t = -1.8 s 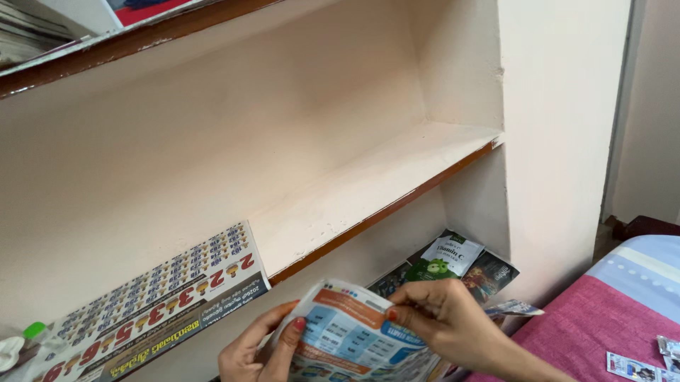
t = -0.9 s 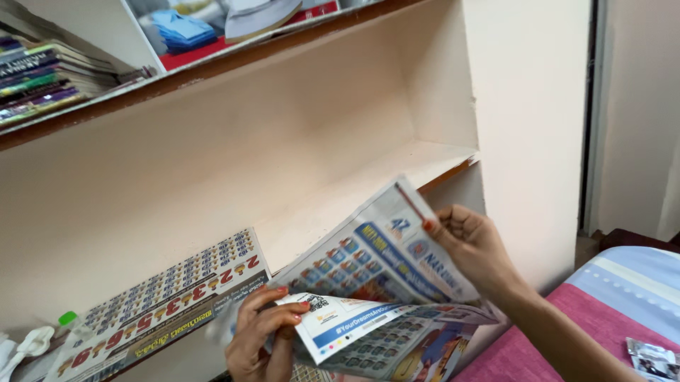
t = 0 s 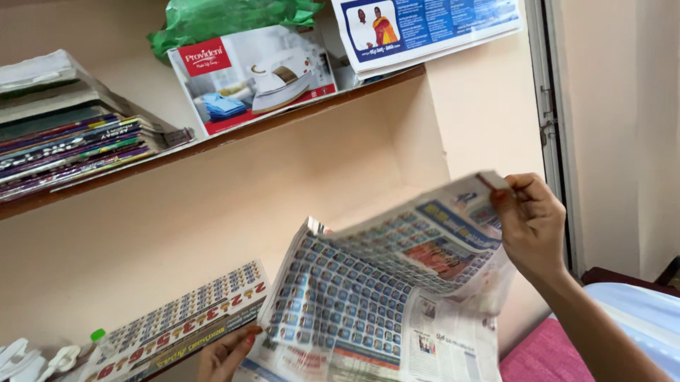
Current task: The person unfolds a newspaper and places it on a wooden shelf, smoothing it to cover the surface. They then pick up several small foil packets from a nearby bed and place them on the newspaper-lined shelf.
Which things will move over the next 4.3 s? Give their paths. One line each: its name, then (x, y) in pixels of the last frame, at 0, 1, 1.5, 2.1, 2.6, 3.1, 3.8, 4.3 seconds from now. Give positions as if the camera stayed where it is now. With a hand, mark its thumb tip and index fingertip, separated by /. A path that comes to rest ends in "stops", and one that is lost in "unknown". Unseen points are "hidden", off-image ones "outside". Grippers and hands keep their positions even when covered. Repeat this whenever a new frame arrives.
newspaper with blue portrait grid and text columns: (393, 292) (414, 303) (373, 261) (390, 229) (376, 253) (369, 234) (414, 249) (382, 223)
left hand: (249, 339)/(255, 330) (263, 261)/(259, 261) (232, 194)/(215, 182) (144, 244)/(132, 227) (258, 189)/(249, 168) (300, 116)/(289, 95) (324, 133)/(338, 138) (299, 125)/(300, 129)
right hand: (498, 189)/(496, 190) (493, 192)/(486, 194) (450, 114)/(445, 114) (549, 94)/(548, 97) (384, 140)/(381, 151) (332, 119)/(325, 128) (342, 139)/(333, 141) (383, 86)/(364, 97)

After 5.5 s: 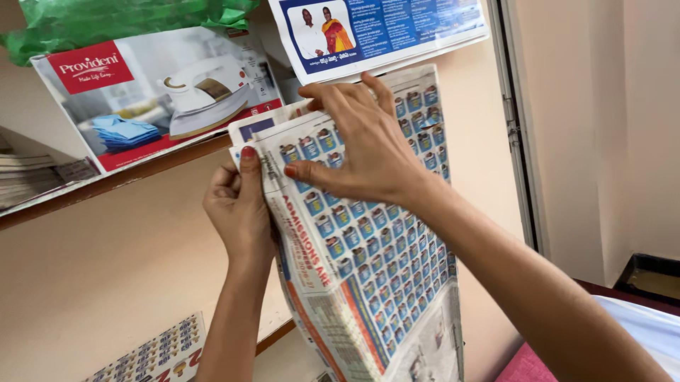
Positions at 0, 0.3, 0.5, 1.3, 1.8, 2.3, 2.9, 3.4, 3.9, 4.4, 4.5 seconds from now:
newspaper with blue portrait grid and text columns: (372, 260) (372, 262) (372, 275) (415, 262) (440, 288) (444, 313) (445, 323) (282, 156) (284, 213) (285, 251) (283, 251)
left hand: (248, 154)/(255, 167) (254, 146)/(263, 157) (260, 147)/(262, 153) (366, 348)/(365, 337) (342, 322)/(341, 319) (344, 352)/(339, 343) outside (71, 274)/(69, 256) outside/(123, 375) outside outside
right hand: (289, 176)/(307, 93) (279, 176)/(278, 86) (309, 162)/(314, 143) (372, 133)/(378, 126) (374, 190)/(375, 140) (416, 285)/(395, 266) (453, 278)/(443, 266) (404, 90)/(387, 88) (347, 246)/(346, 246) (355, 286)/(332, 272) (346, 287)/(327, 274)

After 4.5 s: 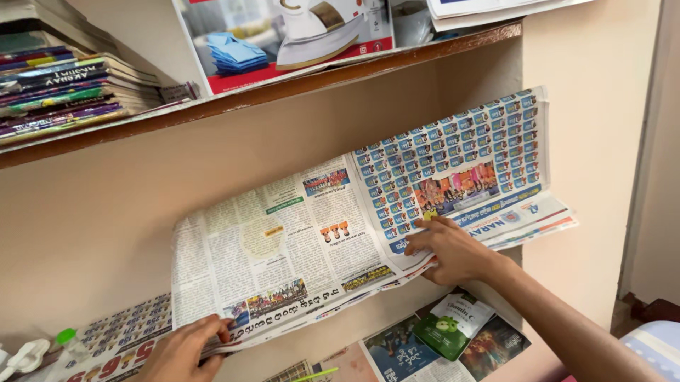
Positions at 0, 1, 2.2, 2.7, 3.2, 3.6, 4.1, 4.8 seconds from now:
newspaper with blue portrait grid and text columns: (363, 218) (353, 225) (349, 257) (348, 263) (345, 261) (342, 268) (350, 267) (354, 262)
left hand: (222, 351)/(225, 334) (208, 317)/(198, 313) (190, 358)/(182, 333) (248, 365)/(248, 341) (242, 369)/(252, 354) (253, 379)/(252, 361) (223, 307)/(215, 288) (248, 310)/(242, 291)
right hand: (430, 272)/(408, 252) (374, 260)/(374, 232) (310, 336)/(308, 305) (300, 335)/(288, 324) (315, 335)/(315, 290) (243, 338)/(246, 292) (238, 340)/(244, 295) (277, 323)/(280, 286)

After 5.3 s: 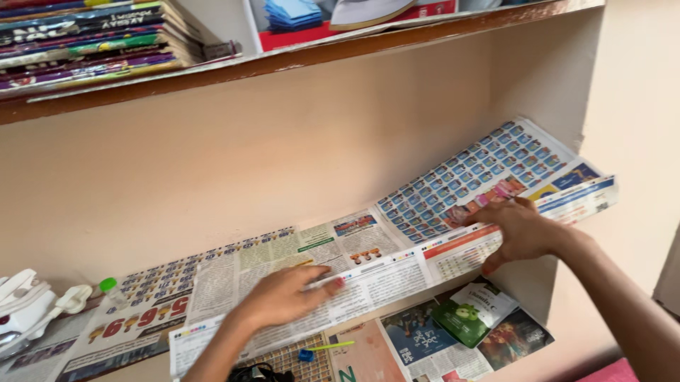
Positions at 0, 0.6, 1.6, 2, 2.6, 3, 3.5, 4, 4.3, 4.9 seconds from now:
newspaper with blue portrait grid and text columns: (393, 242) (392, 236) (373, 253) (373, 216) (349, 205) (352, 210) (354, 215) stops
left hand: (340, 287)/(330, 277) (356, 290)/(353, 268) (316, 323)/(318, 265) (265, 226)/(291, 212) (277, 288)/(303, 267) (281, 289)/(297, 279) (309, 287)/(302, 282) (300, 261)/(289, 265) (301, 262)/(290, 264) (305, 265)/(296, 253)
right hand: (490, 278)/(463, 221) (509, 257)/(498, 208) (527, 266)/(494, 226) (522, 183)/(501, 160) (490, 235)/(459, 221) (475, 235)/(457, 231) (484, 237)/(468, 227) (490, 208)/(470, 198) (472, 213)/(462, 201) (470, 209)/(458, 189)

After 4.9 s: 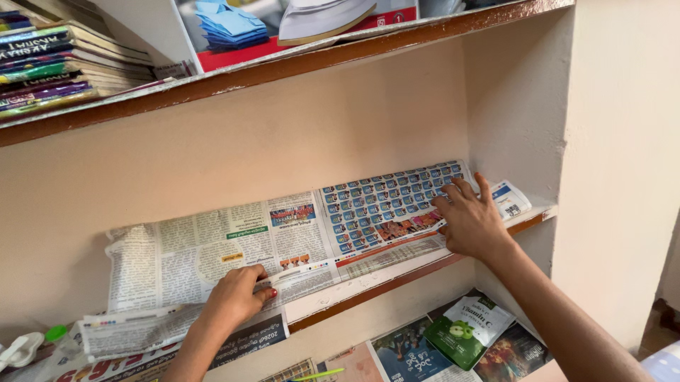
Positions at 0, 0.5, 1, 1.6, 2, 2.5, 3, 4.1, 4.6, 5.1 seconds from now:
newspaper with blue portrait grid and text columns: (327, 239) (327, 237) (326, 237) (323, 237) (325, 241) (325, 241) (321, 247) (324, 242) (326, 245) (336, 268)
left hand: (273, 293)/(265, 280) (283, 295)/(291, 263) (401, 301)/(377, 269) (397, 305)/(375, 269) (385, 308)/(378, 283) (347, 326)/(334, 288) (331, 341)/(315, 308) (156, 354)/(142, 345) (167, 344)/(178, 330) (194, 377)/(203, 353)
right hand: (449, 225)/(436, 204) (402, 272)/(390, 264) (406, 276)/(397, 265) (521, 220)/(513, 211) (374, 269)/(364, 246) (358, 285)/(359, 271) (305, 300)/(307, 308) (324, 304)/(320, 293) (367, 279)/(366, 273) (390, 293)/(385, 287)

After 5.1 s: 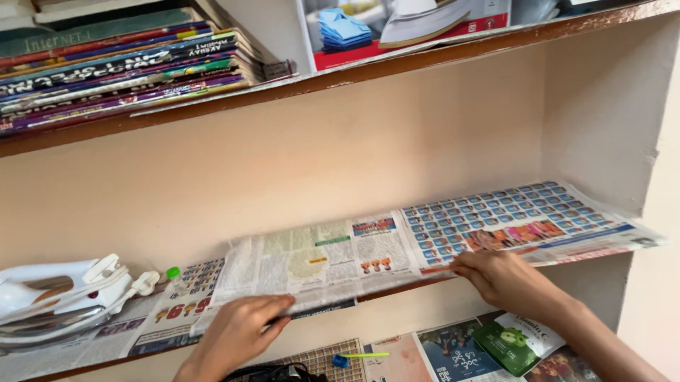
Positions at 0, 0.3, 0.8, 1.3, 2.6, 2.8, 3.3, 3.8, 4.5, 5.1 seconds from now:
newspaper with blue portrait grid and text columns: (409, 244) (418, 256) (407, 262) (415, 262) (421, 270) (424, 266) (417, 268) (416, 272) (407, 265) (412, 259)
left hand: (284, 319)/(291, 301) (283, 321)/(300, 311) (298, 326)/(299, 322) (329, 278)/(321, 258) (372, 223)/(362, 229) (360, 229)/(352, 231) (367, 243)/(351, 237) (481, 218)/(452, 215) (476, 223)/(449, 212) (479, 220)/(455, 212)
right hand: (460, 271)/(454, 266) (394, 281)/(385, 264) (326, 265)/(322, 250) (330, 262)/(327, 244) (345, 270)/(339, 254) (356, 266)/(356, 264) (438, 232)/(432, 220) (460, 226)/(452, 214) (527, 199)/(526, 194) (582, 284)/(556, 305)

